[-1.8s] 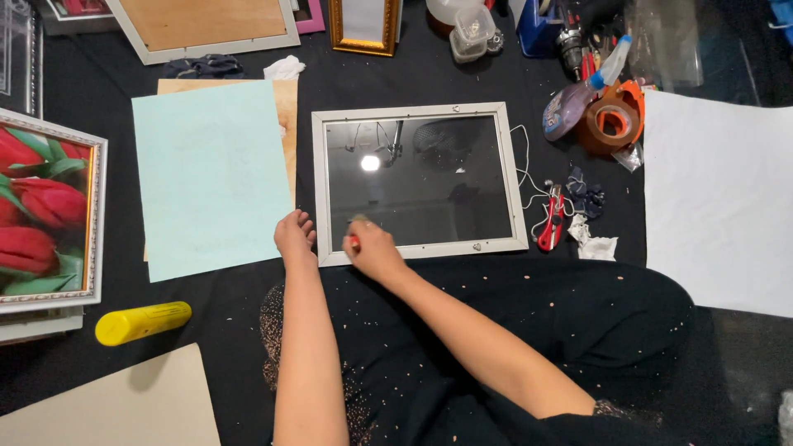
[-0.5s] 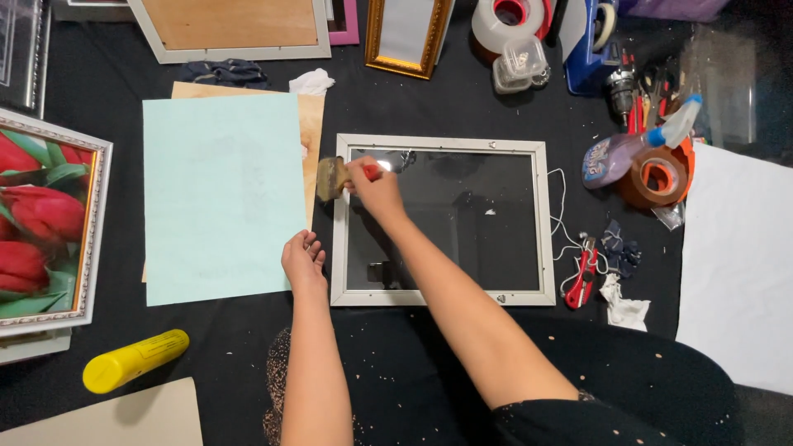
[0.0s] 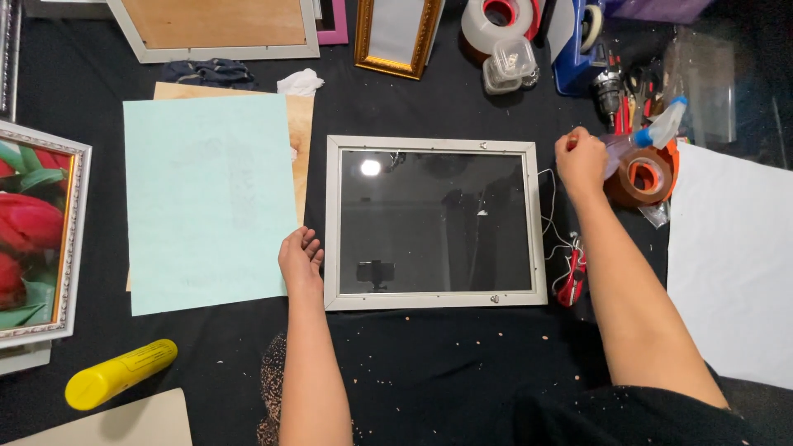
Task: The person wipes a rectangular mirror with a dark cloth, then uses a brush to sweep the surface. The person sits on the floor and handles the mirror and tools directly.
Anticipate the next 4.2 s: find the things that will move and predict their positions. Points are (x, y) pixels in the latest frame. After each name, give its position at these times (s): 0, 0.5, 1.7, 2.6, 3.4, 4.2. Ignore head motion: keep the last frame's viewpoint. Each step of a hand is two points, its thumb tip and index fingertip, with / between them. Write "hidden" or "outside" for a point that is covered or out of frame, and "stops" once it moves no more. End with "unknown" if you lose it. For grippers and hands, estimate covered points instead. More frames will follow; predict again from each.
wooden paintbrush with red-tipped handle: (571, 144) (419, 144) (493, 188) (555, 239) (382, 260) (538, 239)
right hand: (568, 136)/(570, 142) (419, 141)/(426, 145) (493, 181)/(498, 185) (561, 222)/(558, 227) (388, 253)/(386, 253) (541, 236)/(541, 233)

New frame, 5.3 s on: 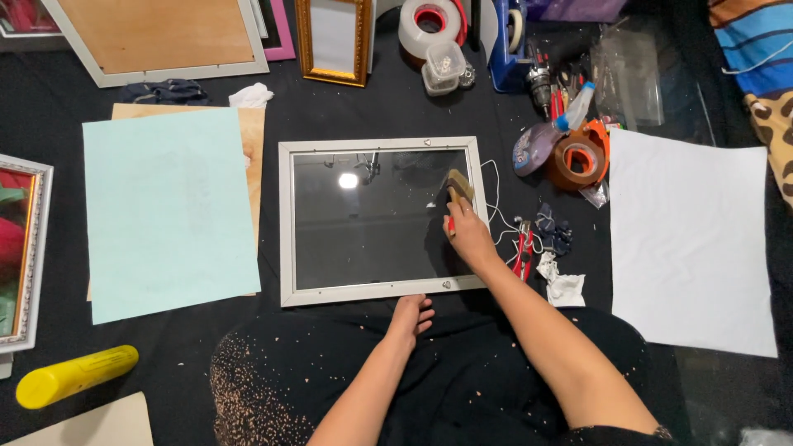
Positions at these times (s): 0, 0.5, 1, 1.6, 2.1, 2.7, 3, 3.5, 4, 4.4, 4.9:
wooden paintbrush with red-tipped handle: (457, 198) (461, 159) (475, 198) (497, 250) (448, 269) (401, 282) (386, 294) (445, 229) (409, 229) (405, 220) (380, 234)
left hand: (423, 296)/(422, 297) (426, 295)/(426, 297) (429, 283)/(428, 284) (419, 278)/(420, 277) (265, 240)/(271, 237) (273, 248)/(279, 245) (273, 246)/(278, 243) (273, 246)/(278, 243) (260, 235)/(260, 232) (293, 263)/(278, 260) (293, 257)/(287, 253)
right hand: (447, 217)/(449, 203) (454, 174)/(457, 164) (469, 205)/(472, 201) (493, 248)/(493, 248) (457, 256)/(450, 255) (410, 285)/(405, 280) (395, 293)/(391, 293) (481, 227)/(469, 227) (461, 225)/(437, 228) (461, 217)/(436, 221) (415, 227)/(408, 225)

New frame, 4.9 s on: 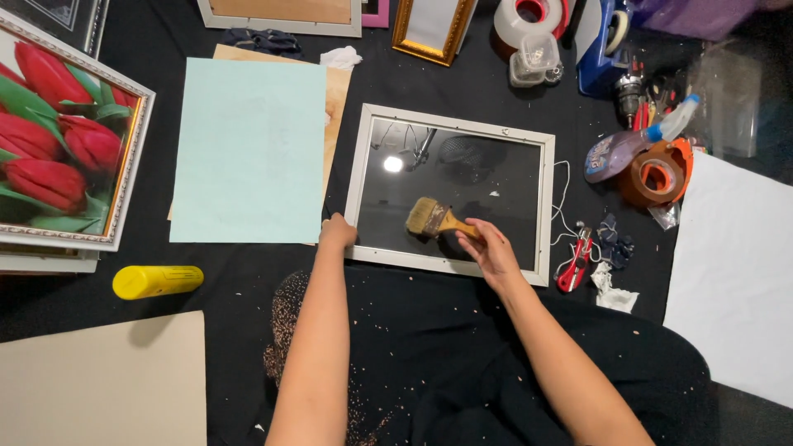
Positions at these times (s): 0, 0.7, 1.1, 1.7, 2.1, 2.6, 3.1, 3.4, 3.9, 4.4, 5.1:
wooden paintbrush with red-tipped handle: (440, 221) (390, 133) (380, 183) (375, 230) (400, 209) (396, 225) (503, 238) (552, 237) (556, 246) (550, 216) (564, 119)
left hand: (347, 227)/(340, 223) (354, 208)/(345, 211) (338, 194)/(340, 204) (343, 200)/(338, 205) (333, 203)/(329, 205) (336, 202)/(334, 204) (340, 201)/(341, 203) (340, 203)/(344, 208) (342, 212)/(348, 219) (355, 207)/(351, 207) (364, 205)/(363, 205)
right hand: (477, 220)/(470, 217) (399, 140)/(396, 134) (391, 195)/(388, 187) (388, 235)/(381, 228) (417, 208)/(419, 198) (410, 202)/(412, 201) (518, 219)/(516, 212) (561, 224)/(561, 215) (566, 227)/(573, 229) (544, 208)/(552, 209) (563, 108)/(575, 110)

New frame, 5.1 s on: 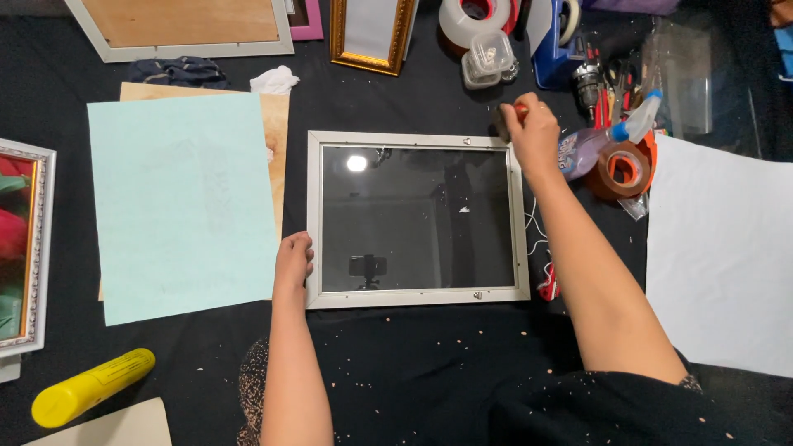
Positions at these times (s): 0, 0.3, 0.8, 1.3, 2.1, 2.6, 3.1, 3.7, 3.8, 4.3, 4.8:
wooden paintbrush with red-tipped handle: (508, 118) (528, 144) (525, 175) (483, 173) (334, 167) (334, 165) (344, 198) (356, 262) (351, 270) (357, 294) (475, 285)
left hand: (306, 239)/(307, 236) (306, 238)/(308, 237) (306, 244)/(309, 242) (309, 240)/(313, 239) (304, 240)/(308, 236) (295, 241)/(300, 235) (287, 243)/(291, 237) (283, 245)/(286, 239) (285, 246)/(288, 239) (286, 252)/(288, 246) (292, 253)/(294, 248)
right hand: (506, 106)/(519, 106) (547, 118)/(553, 125) (529, 186)/(539, 185) (479, 176)/(491, 182) (340, 177)/(348, 175) (346, 166)/(354, 162) (356, 192)/(358, 191) (370, 256)/(369, 258) (362, 270)/(361, 267) (369, 272)/(372, 267) (486, 262)/(487, 255)

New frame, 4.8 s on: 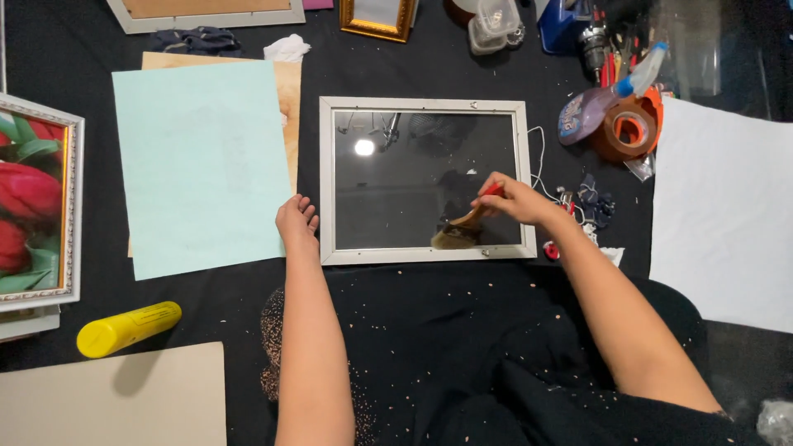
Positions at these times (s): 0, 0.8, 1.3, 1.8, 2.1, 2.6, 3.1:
wooden paintbrush with red-tipped handle: (466, 223) (543, 219) (521, 187) (516, 102) (531, 96) (524, 113) (446, 125)
left hand: (296, 199)/(298, 197) (302, 198)/(304, 196) (303, 194)/(307, 194) (302, 192)/(309, 191) stops
right hand: (476, 200)/(476, 195) (550, 192)/(556, 192) (516, 148)/(523, 150) (508, 74)/(521, 77) (542, 61)/(549, 68) (532, 91)/(540, 93) (405, 136)/(412, 129)

